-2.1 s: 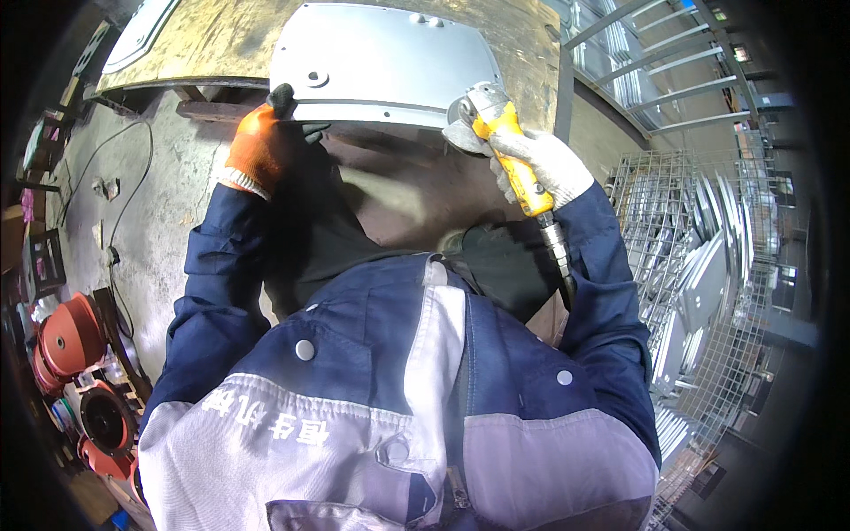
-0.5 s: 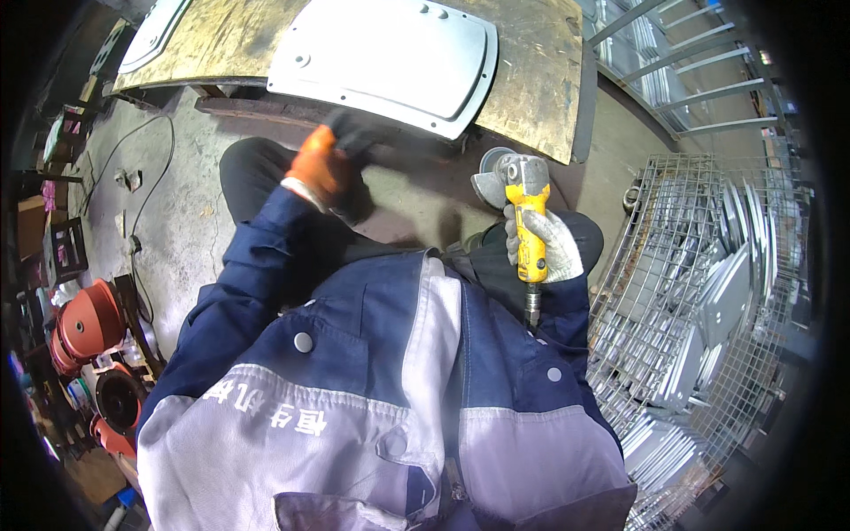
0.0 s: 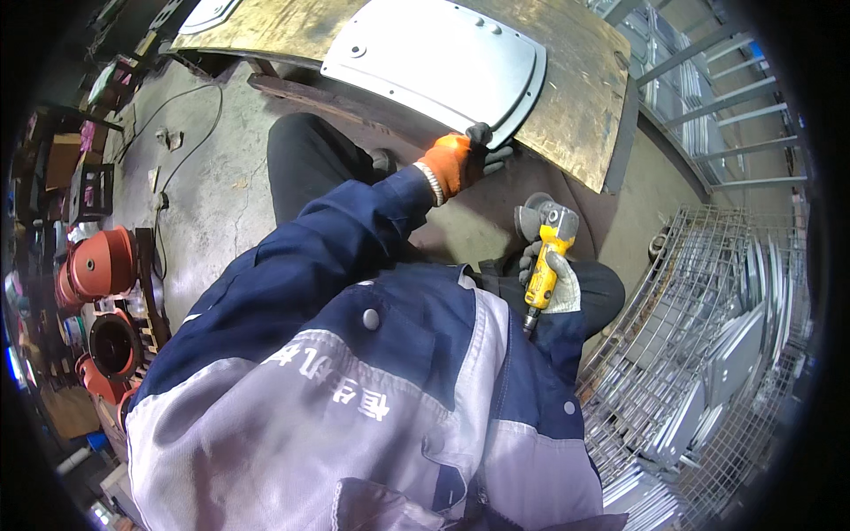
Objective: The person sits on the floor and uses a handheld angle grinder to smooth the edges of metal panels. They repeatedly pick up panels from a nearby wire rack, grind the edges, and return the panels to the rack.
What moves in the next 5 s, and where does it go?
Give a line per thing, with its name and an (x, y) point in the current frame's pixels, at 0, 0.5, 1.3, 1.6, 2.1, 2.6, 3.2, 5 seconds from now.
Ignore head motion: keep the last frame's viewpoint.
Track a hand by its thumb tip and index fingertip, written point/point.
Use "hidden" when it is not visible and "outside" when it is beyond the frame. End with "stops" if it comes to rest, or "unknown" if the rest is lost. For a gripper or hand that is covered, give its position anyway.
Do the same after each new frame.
yellow angle grinder: (552, 247) (547, 248) (531, 244) (526, 244) (548, 275) (559, 298) (568, 348) (576, 355)
stacked silver metal panels: (436, 64) (397, 74) outside outside (397, 3) stops
left hand: (483, 130)/(487, 137) (351, 115)/(367, 116) (302, 35)/(285, 21) outside (665, 235)/(669, 221) (674, 395)/(673, 378) (653, 467)/(636, 461) (720, 377)/(719, 370)
right hand: (552, 255)/(536, 244) (545, 253)/(532, 246) (524, 248)/(517, 246) (516, 242)/(508, 242) (541, 272)/(533, 270) (566, 286)/(552, 285) (577, 357)/(567, 344) (571, 357)/(567, 347)

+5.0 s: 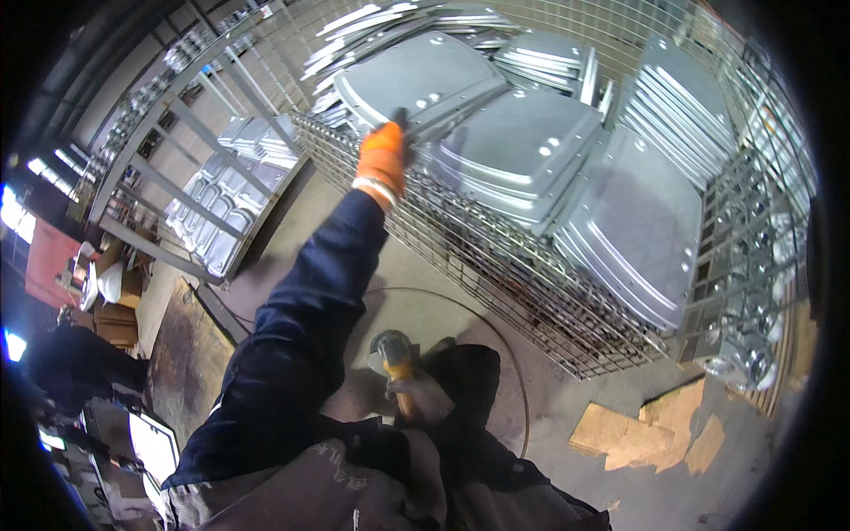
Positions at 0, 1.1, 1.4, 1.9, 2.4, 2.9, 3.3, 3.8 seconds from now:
yellow angle grinder: (398, 370) (376, 363) (379, 363) (372, 360) (361, 371) (360, 376) (365, 366) (350, 376)
stacked silver metal panels: (418, 82) (431, 85) (440, 77) (441, 87) (427, 137) (413, 110) (378, 92) (157, 355)
single silver metal panel: hidden (428, 118) (433, 110) (434, 126) (426, 139) (417, 152) stops
left hand: (406, 127)/(408, 127) (413, 115)/(418, 108) (399, 88)/(414, 99) (408, 96)/(426, 103) (388, 195)/(412, 219) (395, 147)/(420, 155) (317, 120)/(326, 112) (153, 407)/(157, 394)
right hand: (390, 385)/(390, 381) (367, 379)/(370, 378) (368, 377)/(371, 375) (362, 373)/(366, 374) (355, 383)/(355, 383) (350, 381)/(352, 386) (358, 372)/(359, 377) (350, 381)/(347, 381)

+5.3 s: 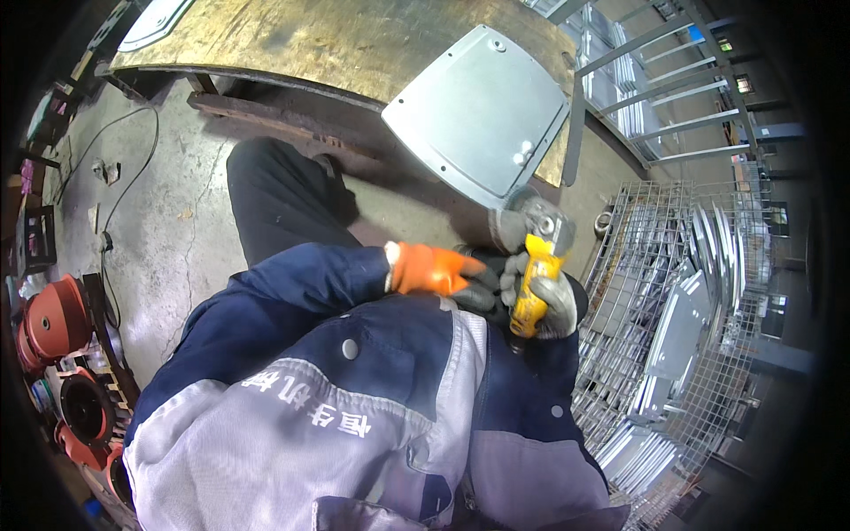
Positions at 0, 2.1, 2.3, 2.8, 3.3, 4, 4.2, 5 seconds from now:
yellow angle grinder: (539, 260) (472, 211) (417, 178) (415, 189) (511, 259) (540, 292) (512, 269) (358, 114)
stacked silver metal panels: (478, 115) (478, 115) (478, 115) (478, 115) (478, 115) (445, 104) (419, 88) (409, 76)
left hand: (475, 285)/(487, 286) (480, 227)/(497, 248) (422, 183)/(447, 196) (416, 192)/(440, 197) (523, 275)/(526, 284) (392, 161)/(393, 158) (330, 104)/(340, 118) (347, 118)/(387, 123)
right hand: (539, 280)/(519, 262) (467, 235)/(464, 222) (419, 198)/(415, 185) (412, 207)/(413, 202) (494, 271)/(501, 264) (537, 310)/(522, 288) (508, 292)/(495, 272) (366, 116)/(363, 118)

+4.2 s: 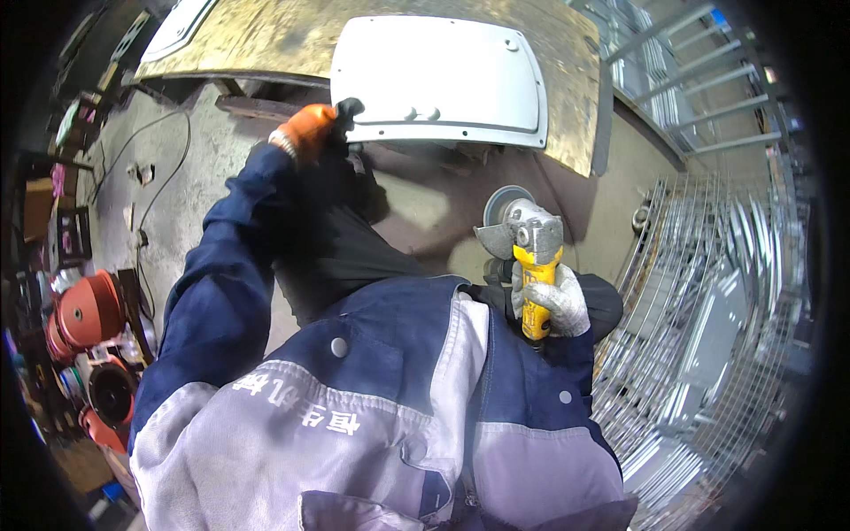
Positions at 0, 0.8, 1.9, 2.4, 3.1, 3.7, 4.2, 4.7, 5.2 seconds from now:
yellow angle grinder: (535, 263) (371, 107) (447, 129) (508, 145) (411, 150) (389, 146) (499, 178) (576, 244) (554, 251)
stacked silver metal panels: (438, 80) (429, 68) (429, 68) (429, 68) (429, 68) (429, 68) (429, 68) (435, 65) (406, 96)
left hand: (348, 100)/(360, 113) (357, 110)/(399, 114) (453, 130)/(478, 153) (515, 139)/(528, 174) (419, 157)/(438, 163) (391, 153)/(410, 162) (509, 189)/(509, 197) (455, 113)/(473, 121) (370, 138)/(388, 153)
right hand: (530, 287)/(519, 267) (379, 108)/(379, 111) (447, 139)/(447, 136) (510, 153)/(506, 150) (417, 161)/(410, 156) (390, 158)/(390, 155) (490, 185)/(493, 179) (579, 247)/(562, 233) (560, 252)/(540, 240)

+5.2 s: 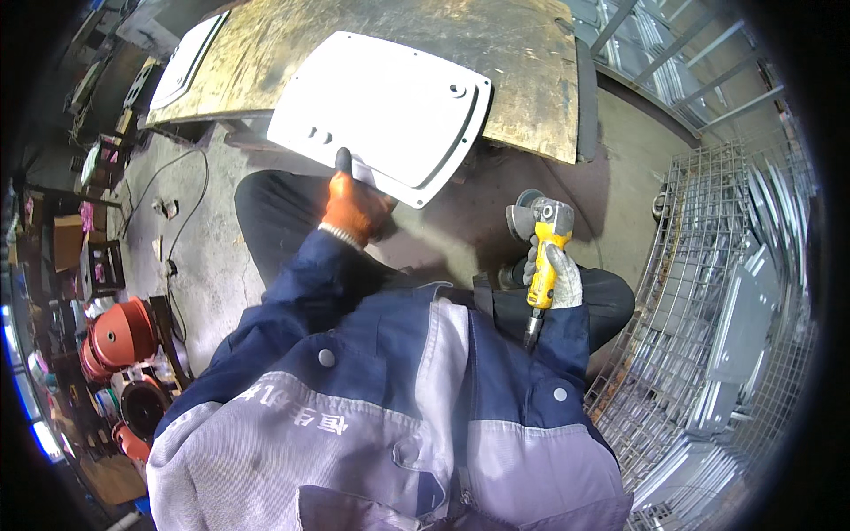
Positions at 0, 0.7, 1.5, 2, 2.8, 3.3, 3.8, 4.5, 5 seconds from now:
yellow angle grinder: (549, 248) (478, 236) (486, 191) (384, 208) (484, 213) (564, 236) (543, 267) (419, 186) (406, 163)
stacked silver metal panels: (381, 113) (413, 100) (413, 100) (413, 100) (413, 100) (412, 99) (401, 113) (400, 93) (400, 93)
left hand: (352, 158)/(375, 170) (331, 114)/(326, 125) (482, 261)/(496, 227) (405, 267)/(405, 244) (495, 237)/(498, 249) (427, 170)/(427, 156) (323, 141)/(326, 157) (360, 205)/(386, 209) (407, 187)/(424, 194)
right hand: (553, 248)/(533, 239) (471, 253)/(470, 237) (483, 195)/(481, 192) (388, 217)/(384, 213) (483, 223)/(478, 210) (565, 238)/(551, 226) (547, 285)/(526, 264) (413, 215)/(415, 195) (405, 180)/(402, 165)

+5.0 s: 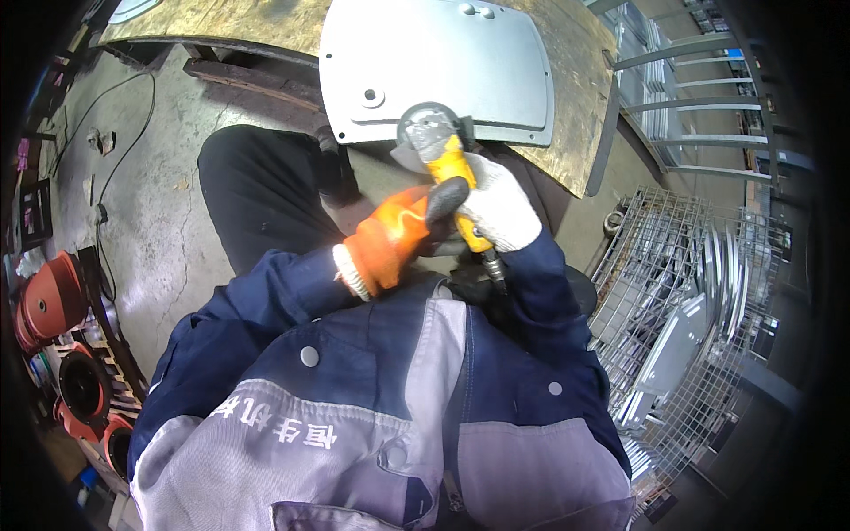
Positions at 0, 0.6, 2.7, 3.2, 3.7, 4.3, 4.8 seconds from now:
yellow angle grinder: (449, 170) (553, 173) (517, 212) (451, 224) (316, 132) (454, 208) (504, 234)
stacked silver metal panels: (436, 69) (436, 69) (436, 69) (426, 81) stops
left hand: (455, 206)/(457, 207) (568, 189)/(559, 204) (381, 142)/(401, 128) (298, 84)/(325, 88) (310, 156)/(342, 145) (465, 248)/(473, 244) (520, 259)/(514, 260)
right hand: (445, 191)/(438, 167) (552, 185)/(542, 170) (499, 233)/(506, 218) (439, 253)/(444, 228) (315, 154)/(320, 142) (445, 224)/(447, 205) (488, 249)/(492, 232)

